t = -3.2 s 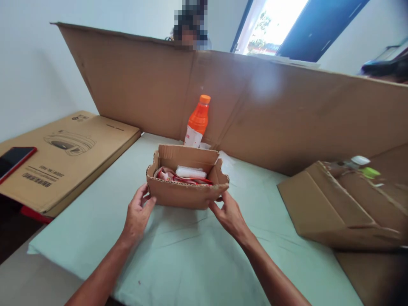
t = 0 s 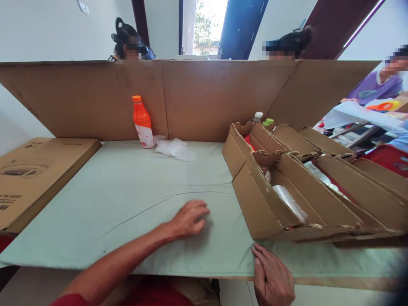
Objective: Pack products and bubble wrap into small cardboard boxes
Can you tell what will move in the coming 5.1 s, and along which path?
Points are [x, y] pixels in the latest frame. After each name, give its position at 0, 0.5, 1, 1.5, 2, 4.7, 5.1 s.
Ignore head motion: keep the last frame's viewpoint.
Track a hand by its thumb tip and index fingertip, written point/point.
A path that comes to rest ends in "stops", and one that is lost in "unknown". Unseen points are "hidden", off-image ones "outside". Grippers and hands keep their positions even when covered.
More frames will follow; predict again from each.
rolled bubble wrap: [290, 204] [290, 204] [290, 204] [290, 204] [302, 202] [201, 190] [200, 193]
left hand: [201, 223]/[210, 214] [174, 146]/[172, 141] [173, 152]/[172, 146] [189, 175]/[192, 167] [234, 206]/[240, 195] [200, 182]/[200, 179] [199, 186]/[197, 186]

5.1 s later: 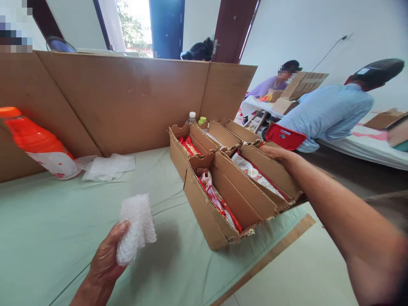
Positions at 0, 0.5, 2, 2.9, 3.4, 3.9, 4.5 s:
rolled bubble wrap: [136, 227] [169, 230] [144, 224] [144, 223] [171, 218] [115, 235] [87, 195]
left hand: [130, 221]/[134, 216] [179, 255]/[171, 208] [146, 222]/[140, 211] [146, 221]/[142, 212] [161, 229]/[160, 194] [106, 235]/[111, 225] [77, 198]/[74, 190]
right hand: [248, 146]/[251, 147] [246, 132]/[242, 142] unknown

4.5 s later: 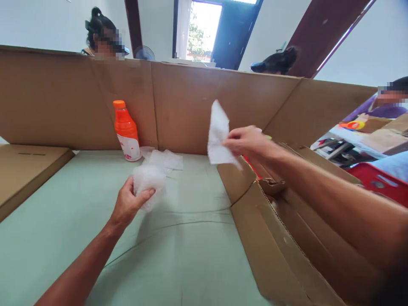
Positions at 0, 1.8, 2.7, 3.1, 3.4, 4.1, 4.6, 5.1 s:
small cardboard box with red snack packets: [293, 251] [293, 251] [293, 251] [293, 251] [293, 251] [204, 247] [172, 250] [122, 208]
rolled bubble wrap: [149, 184] [146, 149] stops
small bubble wrap sheet: [220, 136] [170, 156] hidden hidden hidden hidden hidden hidden
left hand: [154, 189]/[148, 179] [156, 174]/[155, 161] [134, 180]/[133, 172] [133, 180]/[132, 172] [133, 180]/[132, 173] [110, 218]/[109, 199] [85, 273]/[90, 240] [88, 233]/[92, 219]

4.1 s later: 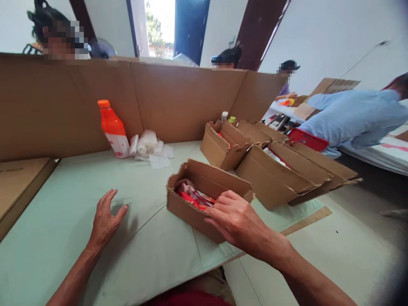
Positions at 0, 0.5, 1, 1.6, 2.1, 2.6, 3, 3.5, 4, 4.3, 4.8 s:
small cardboard box with red snack packets: [205, 200] [177, 214] [128, 195] [99, 199] [99, 196] [100, 193] [100, 190] [96, 189] [87, 188] stops
long bubble wrap strip: [149, 140] [149, 140] [149, 140] [149, 140] [149, 140] [160, 135] [180, 166] [161, 196] stops
left hand: [126, 203]/[118, 190] [120, 245]/[113, 225] [110, 218]/[106, 211] [90, 218]/[80, 213] unknown
right hand: [206, 217]/[210, 220] [209, 228]/[206, 217] [165, 215]/[159, 197] [152, 208]/[144, 189] [159, 151]/[154, 148] [166, 139]/[167, 127] [188, 160]/[185, 153] [159, 201]/[155, 186] [163, 208]/[154, 200] [177, 227]/[167, 223] [181, 203]/[176, 202]

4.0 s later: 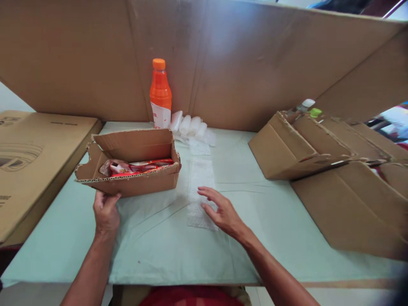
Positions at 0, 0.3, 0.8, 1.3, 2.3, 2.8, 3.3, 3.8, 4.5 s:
long bubble wrap strip: [201, 191] [201, 191] [201, 191] [201, 191] [201, 191] [201, 199] [210, 155] [210, 131] hidden
curled bubble wrap strip: hidden hidden [204, 130] [204, 130] [239, 125] [215, 143] hidden hidden [212, 129]
left hand: [120, 191]/[113, 185] [118, 191]/[108, 184] [180, 230]/[189, 218] [203, 202]/[210, 195] [201, 201]/[208, 196] [198, 194]/[204, 189] [196, 186]/[192, 171] [195, 186]/[191, 173] [195, 189]/[198, 178]
right hand: [203, 207]/[195, 194] [214, 230]/[202, 221] [225, 207]/[217, 203] [220, 152]/[216, 151] [255, 133]/[257, 126] [207, 172]/[210, 172] [225, 135]/[227, 138] [224, 122]/[226, 123] [214, 129]/[214, 134]

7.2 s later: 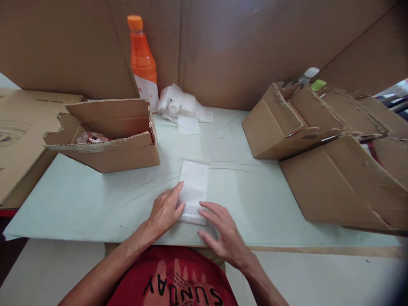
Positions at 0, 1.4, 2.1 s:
curled bubble wrap strip: [193, 192] [188, 204] [181, 212]
left hand: [180, 201]/[183, 182] [177, 207]/[181, 195] [175, 213]/[168, 188]
right hand: [203, 225]/[198, 211] [195, 223]/[190, 213] [192, 216]/[192, 202]

